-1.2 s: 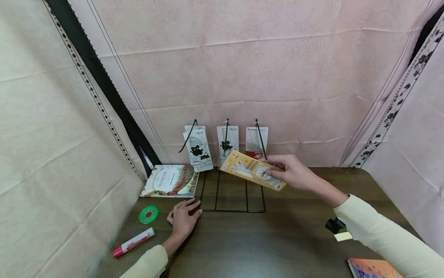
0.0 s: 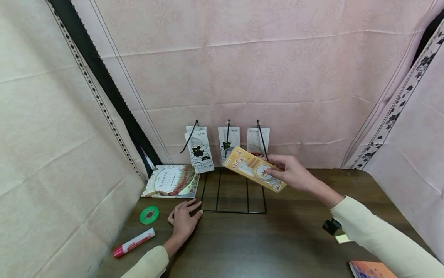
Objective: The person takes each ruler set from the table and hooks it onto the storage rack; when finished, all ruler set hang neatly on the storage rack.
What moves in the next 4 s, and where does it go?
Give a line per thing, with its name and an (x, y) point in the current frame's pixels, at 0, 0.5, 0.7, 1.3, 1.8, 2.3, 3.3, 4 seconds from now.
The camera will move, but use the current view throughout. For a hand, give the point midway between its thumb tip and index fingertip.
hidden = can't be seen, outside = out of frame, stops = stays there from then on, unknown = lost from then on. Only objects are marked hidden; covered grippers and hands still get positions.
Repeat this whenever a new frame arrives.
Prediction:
yellow packaged ruler set: (255, 169) (253, 171) (248, 173) (235, 178) (233, 170) (236, 162) (229, 157) (233, 156)
right hand: (261, 167) (256, 170) (252, 174) (237, 177) (235, 170) (238, 163) (230, 158) (235, 162)

